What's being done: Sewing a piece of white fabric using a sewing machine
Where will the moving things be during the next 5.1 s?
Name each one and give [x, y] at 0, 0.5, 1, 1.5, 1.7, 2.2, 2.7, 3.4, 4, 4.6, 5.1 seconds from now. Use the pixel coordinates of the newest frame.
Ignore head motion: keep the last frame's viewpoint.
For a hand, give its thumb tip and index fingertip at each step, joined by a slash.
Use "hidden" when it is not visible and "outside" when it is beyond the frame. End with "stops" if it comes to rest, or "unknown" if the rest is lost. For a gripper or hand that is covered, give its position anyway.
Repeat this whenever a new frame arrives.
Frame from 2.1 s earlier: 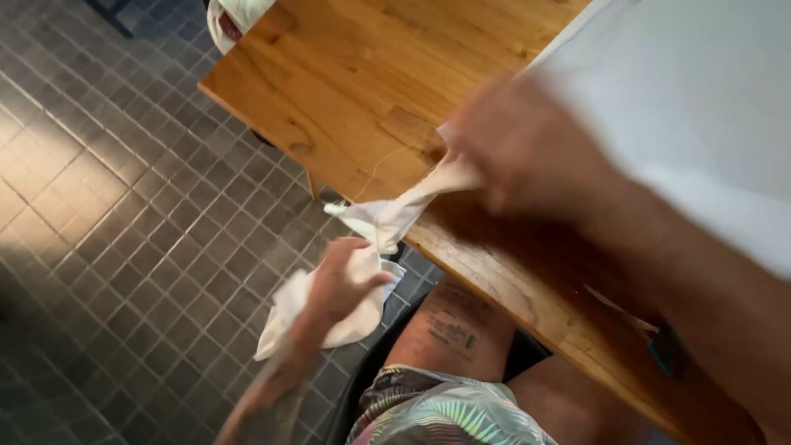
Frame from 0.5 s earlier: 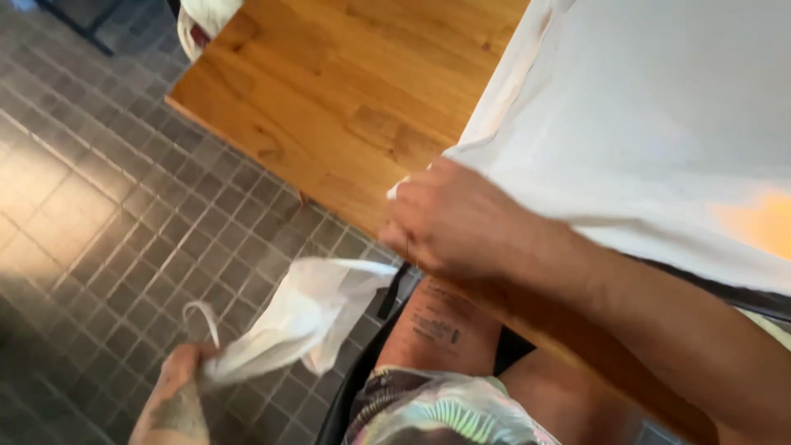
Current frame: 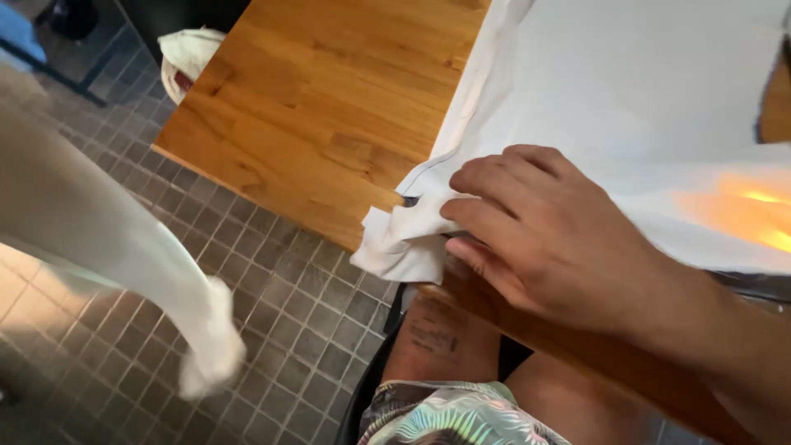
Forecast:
white fabric panel with blue edging: [618, 111] [670, 148] [662, 137] [605, 145] [601, 149] [604, 175] [578, 179] [625, 162] [656, 134] [652, 139] [641, 155]
long white fabric offcut: [105, 229] outside [360, 20] [333, 22] [327, 30] stops
left hand: [83, 274]/[84, 271] outside [464, 94]/[412, 81] [399, 100]/[369, 63] [480, 207]/[459, 162] [405, 222]/[414, 243] [262, 231]/[251, 217] [574, 265]/[579, 245] [662, 238]/[651, 228] [631, 192]/[613, 191] [687, 287]/[678, 258]
right hand: [449, 252]/[445, 222] outside [746, 279]/[724, 256] [665, 262]/[671, 243] [645, 230]/[678, 184] [727, 321]/[707, 326] [718, 360]/[697, 371] [751, 317]/outside [760, 329]/outside [762, 278]/[769, 278] [740, 263]/[782, 243]

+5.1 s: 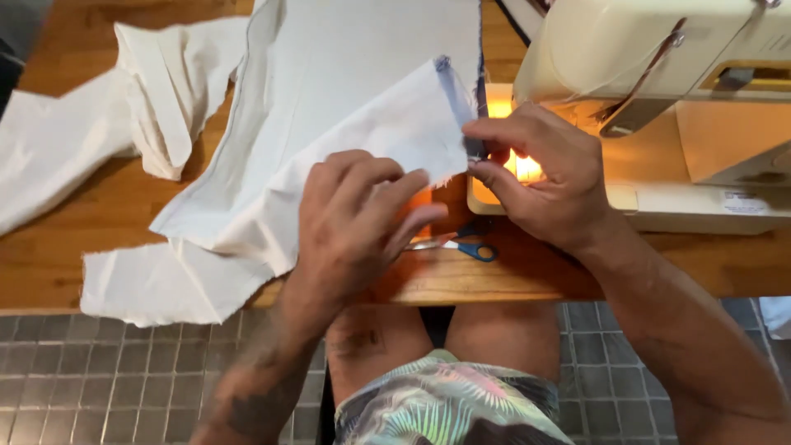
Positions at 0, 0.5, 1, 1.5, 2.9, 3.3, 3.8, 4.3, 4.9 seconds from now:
white fabric panel with blue edging: [346, 111] [355, 120] [353, 120] [352, 120] [351, 108] [346, 118] [362, 128] stops
left hand: [433, 195]/[414, 176] [450, 200]/[457, 181] [446, 187]/[453, 174] [405, 206]/[416, 188] [197, 231]/[210, 238] [160, 233]/[169, 246] [205, 264]/[191, 216] [291, 222]/[280, 200] [364, 215]/[333, 201]
right hand: [463, 159]/[471, 133] [472, 163]/[481, 131] [468, 178]/[463, 153] [480, 175]/[475, 174] [512, 153]/[517, 152] [523, 157]/[525, 156] [522, 183]/[524, 183] [524, 193]/[520, 193] [510, 186]/[524, 180]

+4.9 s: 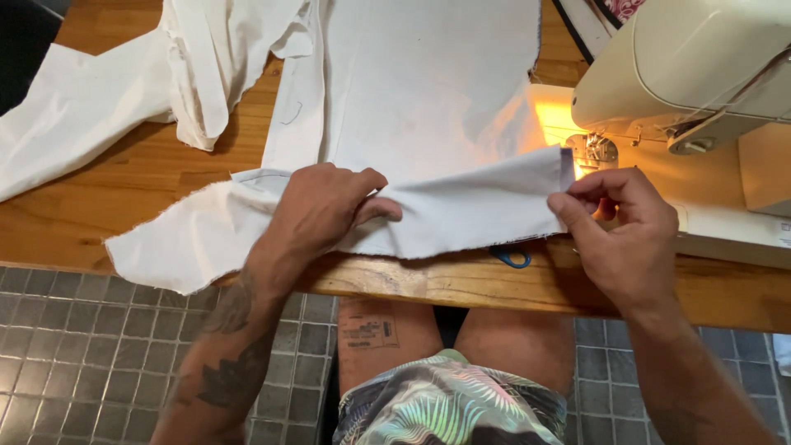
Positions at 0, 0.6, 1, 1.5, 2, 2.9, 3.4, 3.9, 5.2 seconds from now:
white fabric panel with blue edging: [414, 117] [400, 121] [402, 123] [401, 123] [401, 126] [404, 121] [384, 130] [369, 121] [369, 97]
left hand: [400, 210]/[368, 192] [338, 217]/[296, 210] [311, 225]/[276, 163] [352, 261]/[338, 194] [271, 246]/[278, 195] [275, 242]/[292, 229] [292, 322]/[305, 302] [301, 333]/[312, 309] [557, 144]/[553, 132]
right hand: [556, 195]/[573, 191] [451, 250]/[457, 186] [507, 217]/[488, 175] [516, 211]/[482, 185] [504, 222]/[483, 189] [552, 228]/[532, 213] [569, 200]/[546, 193] [566, 210]/[553, 184] [531, 209]/[552, 183]

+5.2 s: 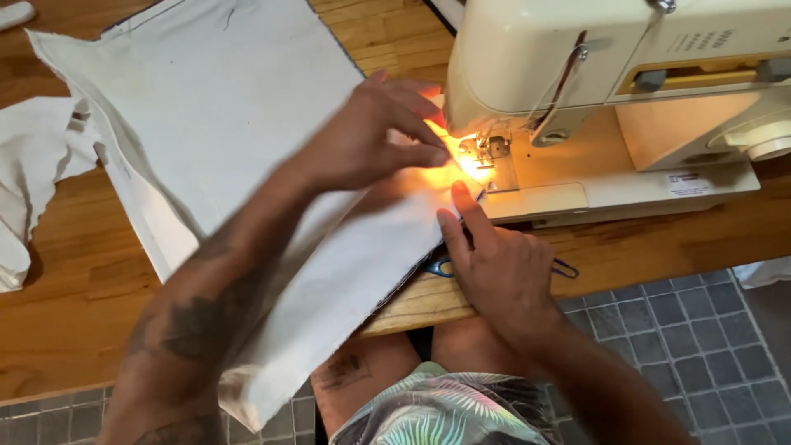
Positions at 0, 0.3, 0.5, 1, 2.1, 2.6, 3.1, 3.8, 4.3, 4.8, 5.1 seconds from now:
white fabric panel with blue edging: [253, 155] [285, 204] [265, 176] [260, 178] [259, 187] [264, 188] [263, 183] [270, 146] [273, 151] [279, 149] [280, 146]
loose piece of white thread: [447, 155] [329, 65] hidden hidden [108, 254] [108, 254] [108, 254] hidden hidden hidden hidden
left hand: [441, 160]/[438, 147] [304, 103]/[304, 114] [19, 21]/[45, 62] [55, 149]/[10, 175] [482, 199]/[475, 168] [474, 206]/[478, 201] [464, 220]/[463, 225] [476, 170]/[477, 165] [474, 169]/[477, 164] [476, 168]/[478, 165] [468, 165]/[471, 161]
right hand: [445, 221]/[459, 191] [440, 221]/[456, 188] [439, 222]/[455, 191] [436, 228]/[453, 187] [491, 210]/[482, 206] [471, 235]/[476, 237] [473, 223]/[472, 203] [477, 171]/[485, 163] [477, 177]/[494, 153] [485, 165]/[493, 165] [505, 164]/[499, 159]

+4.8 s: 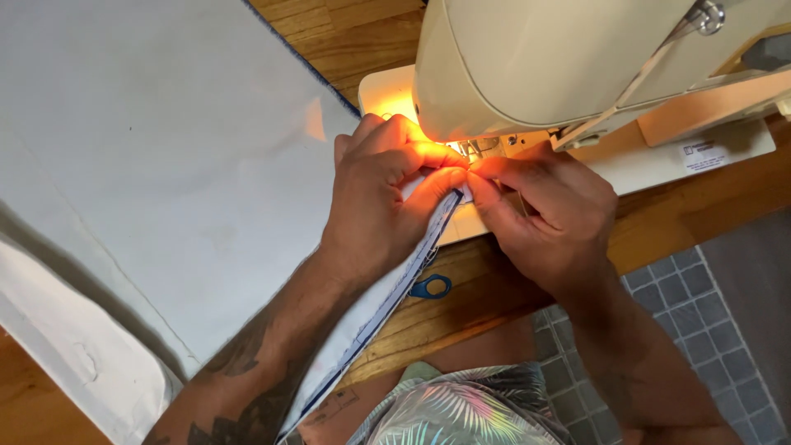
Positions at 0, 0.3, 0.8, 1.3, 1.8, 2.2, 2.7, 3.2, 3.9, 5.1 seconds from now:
white fabric panel with blue edging: [179, 185] [181, 180] [184, 174] [186, 174] [185, 175] [188, 179] [180, 183] [171, 171] [174, 166] [166, 178]
left hand: [463, 172]/[464, 166] [451, 168]/[455, 162] [450, 166]/[453, 167] [445, 165]/[440, 173] [448, 165]/[445, 171] [447, 164]/[443, 174] [448, 166]/[436, 178] [536, 354]/[491, 375] [471, 184]/[477, 175] [446, 182]/[433, 186]
right hand: [476, 169]/[487, 168] [498, 161]/[492, 157] [486, 163]/[497, 158] [482, 163]/[498, 154] [478, 161]/[490, 150] [480, 156]/[491, 146] [493, 165]/[505, 165] [502, 159]/[501, 159] [489, 176]/[492, 180] [493, 152]/[497, 150]

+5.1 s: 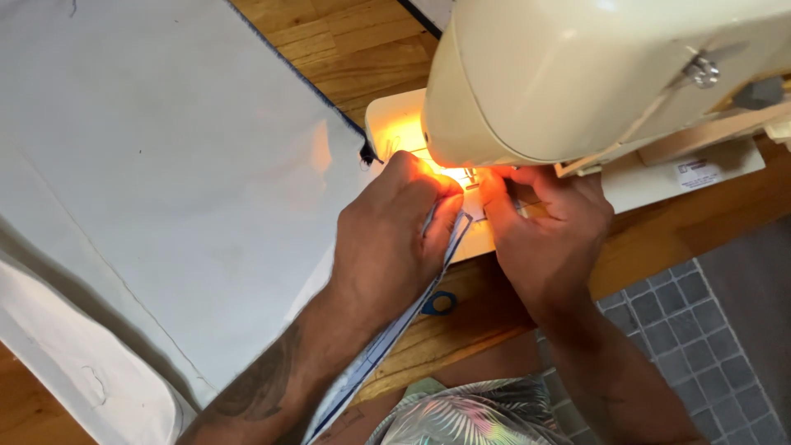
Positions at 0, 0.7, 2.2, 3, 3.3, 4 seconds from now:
left hand: [450, 204]/[437, 208] [448, 200]/[439, 208] [452, 196]/[439, 203] [450, 201]/[447, 198] [448, 187]/[439, 191] [448, 176]/[427, 190]
right hand: [495, 173]/[498, 172] [487, 174]/[501, 198] [495, 169]/[498, 181] [496, 169]/[493, 175] [481, 165]/[484, 159] [479, 175]/[480, 166]

